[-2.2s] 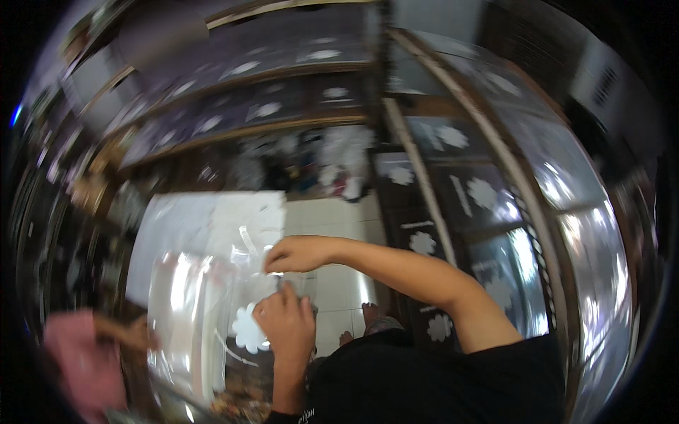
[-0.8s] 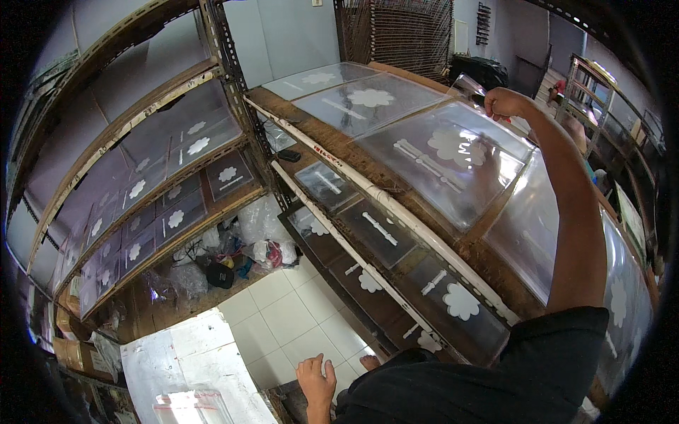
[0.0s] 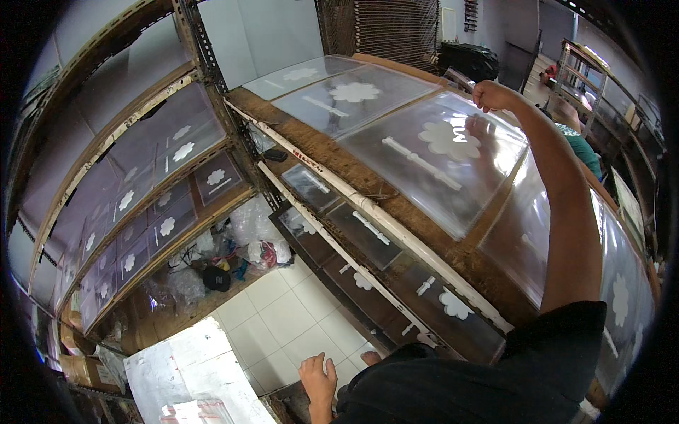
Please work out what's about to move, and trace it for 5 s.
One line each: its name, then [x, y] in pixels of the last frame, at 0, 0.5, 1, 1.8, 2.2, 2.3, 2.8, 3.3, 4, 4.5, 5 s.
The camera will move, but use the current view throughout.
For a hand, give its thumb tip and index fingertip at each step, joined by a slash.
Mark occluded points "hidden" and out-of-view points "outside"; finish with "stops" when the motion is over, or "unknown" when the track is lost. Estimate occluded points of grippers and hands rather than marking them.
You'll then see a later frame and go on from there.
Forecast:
clear plastic bag with white flower print: hidden hidden hidden hidden hidden hidden hidden outside outside [294, 409] [516, 234]
left hand: [330, 362]/[324, 355] [332, 366]/[325, 359] [341, 373]/[334, 366] outside outside outside outside outside outside outside [361, 410]/[351, 404]
right hand: [479, 103]/[477, 105] [480, 97]/[479, 98] [417, 69]/[417, 68] [273, 423]/[266, 419] [391, 390]/[387, 387] [398, 389]/[394, 385] [385, 383]/[382, 382] [395, 380]/[392, 378] outside [290, 404]/[264, 384] [585, 168]/[577, 159]

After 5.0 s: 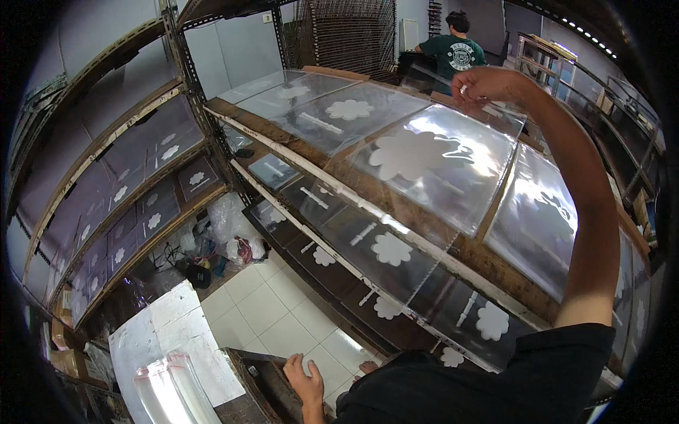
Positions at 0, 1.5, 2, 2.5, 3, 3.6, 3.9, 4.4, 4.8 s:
clear plastic bag with white flower print: [419, 175] [437, 168] [432, 164] stops
left hand: [312, 363]/[302, 356] [341, 391]/[338, 391] [335, 381]/[332, 380] [310, 391]/[304, 387] [303, 414]/[284, 413] [299, 415]/[286, 416] [306, 413]/[292, 412] outside outside
right hand: [467, 105]/[458, 100] [475, 107]/[470, 106] [372, 103]/[365, 100] [204, 367]/[191, 364] [364, 356]/[367, 357] [361, 356]/[360, 354] [372, 360]/[371, 361] [366, 342]/[364, 340] [368, 347]/[365, 347]

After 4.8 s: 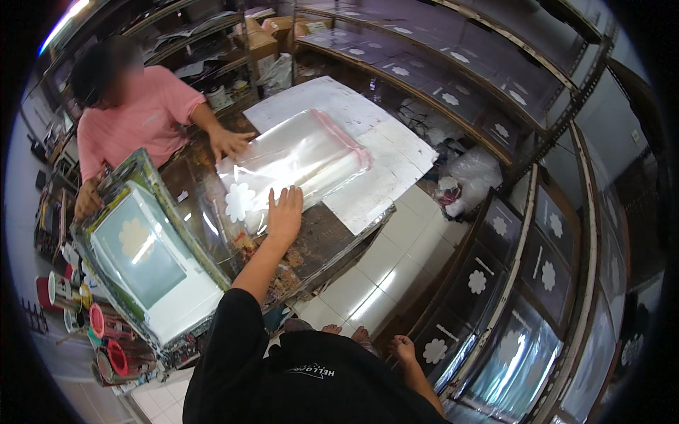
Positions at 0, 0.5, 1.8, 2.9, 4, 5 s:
clear plastic bag with white flower print: [255, 198] [330, 239] outside outside hidden hidden
left hand: [295, 210]/[297, 190] [382, 284]/[393, 263] [368, 350]/[373, 345] [333, 347]/[333, 344] [339, 319]/[339, 309] [318, 297]/[310, 270]
right hand: [394, 338]/[394, 335] [393, 251]/[385, 243] unknown

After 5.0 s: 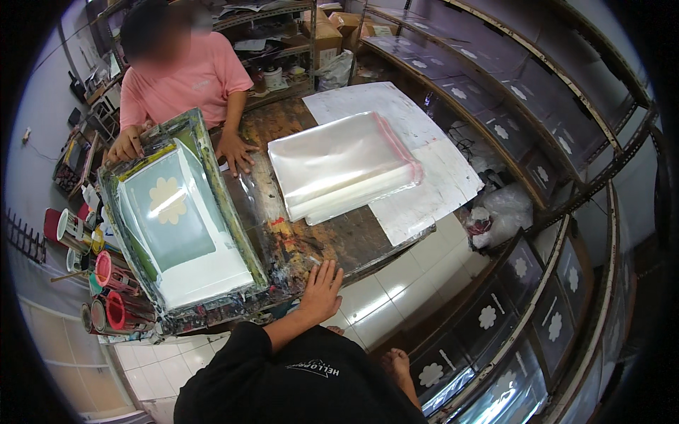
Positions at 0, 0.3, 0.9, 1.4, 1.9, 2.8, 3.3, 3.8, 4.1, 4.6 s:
clear plastic bag with white flower print: hidden hidden [280, 179] [337, 217] [393, 290] outside hidden hidden outside hidden
left hand: [340, 298]/[340, 270] [342, 297]/[341, 270] [332, 223]/[336, 189] [376, 256]/[388, 239] [407, 349]/[432, 336] [348, 420]/[367, 409] [295, 379]/[302, 370] [290, 370]/[295, 361] [294, 374]/[298, 366] [288, 364]/[290, 357]
right hand: [389, 352]/[391, 349] [399, 332]/[401, 329] [391, 352]/[393, 349] [421, 313]/[418, 302] [448, 304]/[445, 289] unknown

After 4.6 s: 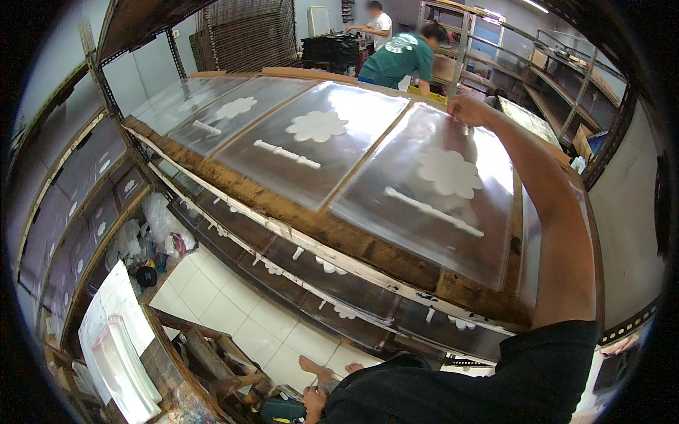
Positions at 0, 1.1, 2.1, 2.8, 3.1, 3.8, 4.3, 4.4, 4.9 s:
clear plastic bag with white flower print: hidden hidden hidden hidden hidden hidden outside [138, 406] [143, 361]
left hand: [322, 388]/[317, 387] [285, 362]/[278, 358] [203, 366]/[193, 364] [199, 358]/[195, 359] [196, 356]/[191, 356] [190, 357]/[184, 357] [155, 390]/[132, 391] [153, 391]/[135, 388] [170, 342]/[155, 332]
right hand: [456, 115]/[450, 114] [145, 148]/[128, 151] [294, 332]/[300, 332] [246, 296]/[245, 297] [246, 305]/[246, 305] [247, 301]/[248, 301] [254, 302]/[253, 302] [252, 299]/[251, 299] [170, 292]/[171, 304]

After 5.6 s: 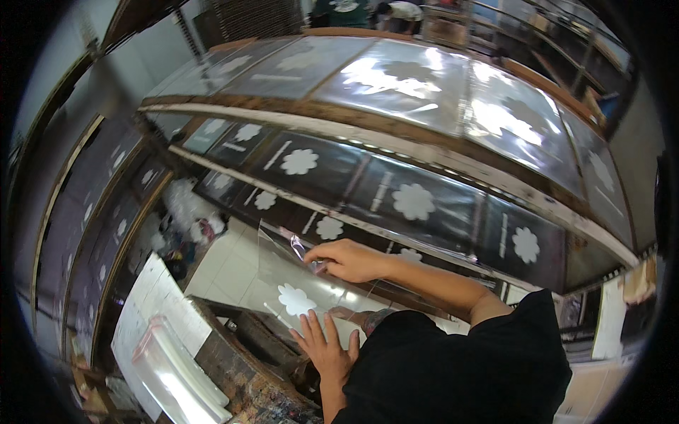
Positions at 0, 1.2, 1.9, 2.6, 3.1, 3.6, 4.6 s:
clear plastic bag with white flower print: [302, 288] [594, 193] [583, 184] [601, 179] hidden hidden hidden
left hand: [352, 331]/[324, 313] [427, 325]/[420, 313] [431, 325]/[423, 314] [423, 329]/[416, 319] [381, 341]/[368, 334] [330, 356]/[317, 354] [229, 387]/[204, 396]
right hand: [328, 266]/[309, 262] [596, 136]/[593, 133] [584, 127]/[580, 126] [567, 77]/[564, 72] [346, 291]/[325, 301] [288, 293]/[291, 292] [319, 271]/[320, 271]

